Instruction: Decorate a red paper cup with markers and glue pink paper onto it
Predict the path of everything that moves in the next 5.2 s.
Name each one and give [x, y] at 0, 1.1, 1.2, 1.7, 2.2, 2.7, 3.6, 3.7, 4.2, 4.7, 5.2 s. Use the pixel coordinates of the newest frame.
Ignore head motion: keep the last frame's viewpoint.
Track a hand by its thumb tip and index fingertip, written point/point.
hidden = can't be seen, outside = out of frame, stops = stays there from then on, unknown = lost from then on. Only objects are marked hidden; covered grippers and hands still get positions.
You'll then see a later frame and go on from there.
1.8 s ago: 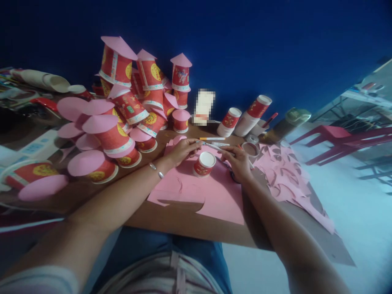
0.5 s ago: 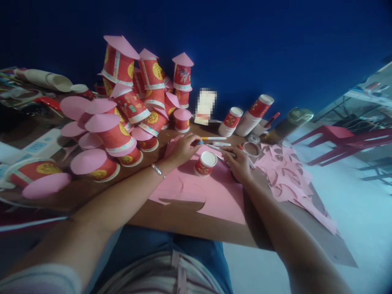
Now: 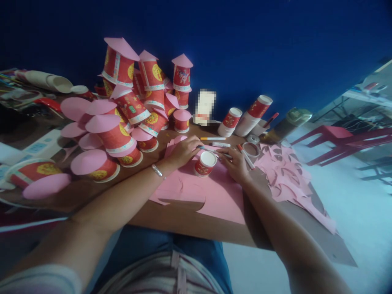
white marker with blue end: hidden [242, 161] [242, 161] [240, 153] [220, 146] [219, 144] [219, 141] [219, 141] [222, 142] [229, 142] [236, 142]
left hand: [201, 148]/[204, 148] [192, 144]/[194, 147] [187, 141]/[190, 144] [193, 140]/[198, 143] [202, 146]/[207, 141] [206, 146]/[208, 147] [208, 141]/[204, 145] [207, 142]/[205, 145] [206, 145]/[207, 149] [203, 145]/[205, 146] [194, 150]/[202, 145]
right hand: [217, 153]/[215, 153] [276, 147]/[271, 146] [271, 150]/[268, 150] [240, 160]/[243, 162] [217, 147]/[218, 148] [223, 140]/[225, 145] [224, 136]/[226, 142] [222, 138]/[224, 142] [217, 140]/[215, 143] unknown

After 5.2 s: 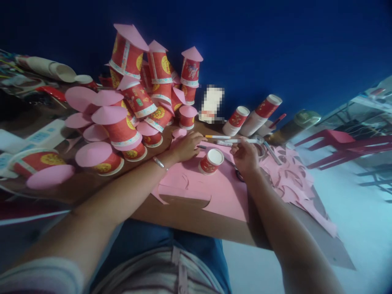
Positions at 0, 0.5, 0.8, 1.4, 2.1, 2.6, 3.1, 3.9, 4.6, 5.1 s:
red paper cup: [212, 161] [211, 159] [208, 150] [207, 148] [210, 148] [209, 148] stops
white marker with blue end: [241, 141] [244, 145] [246, 148] [239, 158] [223, 174] [222, 174] [221, 174] [222, 174] [222, 175] [225, 175]
left hand: [198, 147]/[207, 142] [213, 171]/[217, 152] [208, 147]/[212, 145] [213, 159]/[215, 147] [215, 163]/[210, 146] [215, 164]/[209, 147] [215, 161]/[211, 145] [215, 163]/[212, 144] [211, 158]/[211, 147] [210, 157]/[216, 148]
right hand: [240, 137]/[241, 140] [242, 138]/[239, 140] [241, 139]/[239, 143] [223, 151]/[225, 153] [214, 160]/[211, 160] [213, 161]/[211, 161] [213, 162]/[210, 163] [214, 160]/[212, 162] [214, 161]/[211, 163] [217, 160]/[214, 162]

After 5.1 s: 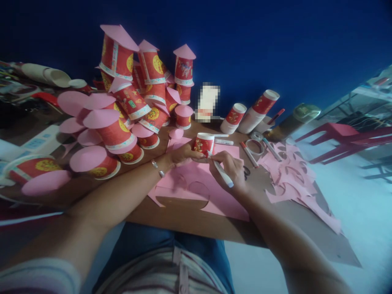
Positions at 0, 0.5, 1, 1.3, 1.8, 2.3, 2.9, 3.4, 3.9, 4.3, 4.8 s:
left hand: [207, 157]/[213, 148] [205, 156]/[214, 147] [206, 157]/[212, 149] [205, 157]/[211, 151] [204, 160]/[208, 155] [205, 160]/[212, 153] [205, 158]/[209, 153] [205, 159]/[212, 152] [207, 159]/[212, 152] [213, 162]/[210, 144] [214, 162]/[209, 143]

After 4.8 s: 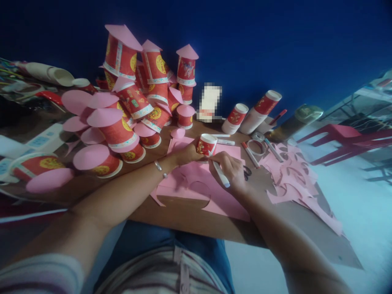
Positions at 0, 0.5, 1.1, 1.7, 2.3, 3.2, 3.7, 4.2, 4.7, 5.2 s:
red paper cup: [206, 146] [206, 146] [207, 147] [206, 146] [205, 147] [209, 151] [206, 153] [205, 157] stops
white marker with blue end: [220, 174] [225, 171] [226, 173] [223, 173] [230, 172] [228, 153] [223, 154] [226, 154] [228, 154] [236, 147]
left hand: [215, 161]/[210, 143] [213, 162]/[212, 145] [214, 163]/[214, 144] [213, 163]/[211, 145] [212, 160]/[213, 146] [212, 164]/[214, 144] [211, 170]/[216, 146] [191, 124]/[188, 126] [197, 147]/[204, 147] [203, 142]/[204, 140]
right hand: [211, 161]/[209, 162] [216, 157]/[214, 161] [216, 159]/[212, 160] [213, 159]/[211, 163] [218, 157]/[215, 159] [224, 151]/[222, 141] [217, 155]/[216, 144] [218, 148]/[219, 141] [219, 148]/[220, 146] [227, 142]/[226, 145]

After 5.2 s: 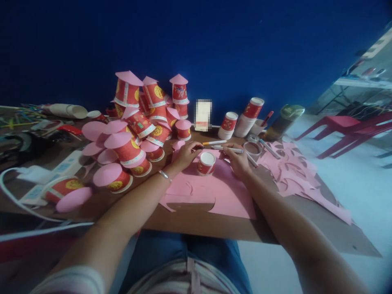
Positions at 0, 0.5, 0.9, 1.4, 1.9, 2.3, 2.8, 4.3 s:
white marker with blue end: [232, 150] [223, 152] [220, 149] [217, 148] [215, 150] [215, 150] [244, 138] hidden
right hand: [222, 147]/[222, 149] [216, 151]/[217, 152] [214, 150]/[216, 150] [220, 146]/[221, 150] [218, 149]/[216, 150] [216, 153]/[213, 152] [246, 140]/[240, 138] [254, 155]/[253, 158]

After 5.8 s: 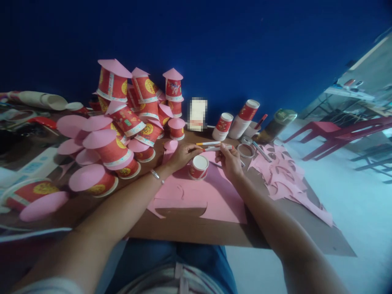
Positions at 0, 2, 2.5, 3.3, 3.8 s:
red paper cup: [198, 167] [198, 167] [198, 167] [197, 158] [197, 153]
white marker with red cap: [214, 147] [250, 140] [225, 149] [231, 153] [229, 157]
left hand: [203, 150]/[203, 152] [197, 148]/[197, 151] [191, 153]/[197, 149] [197, 155]/[200, 151] [193, 147]/[198, 147]
right hand: [220, 144]/[215, 148] [258, 131]/[252, 138] [225, 148]/[223, 147] [227, 149]/[227, 151] [225, 154]/[222, 158]

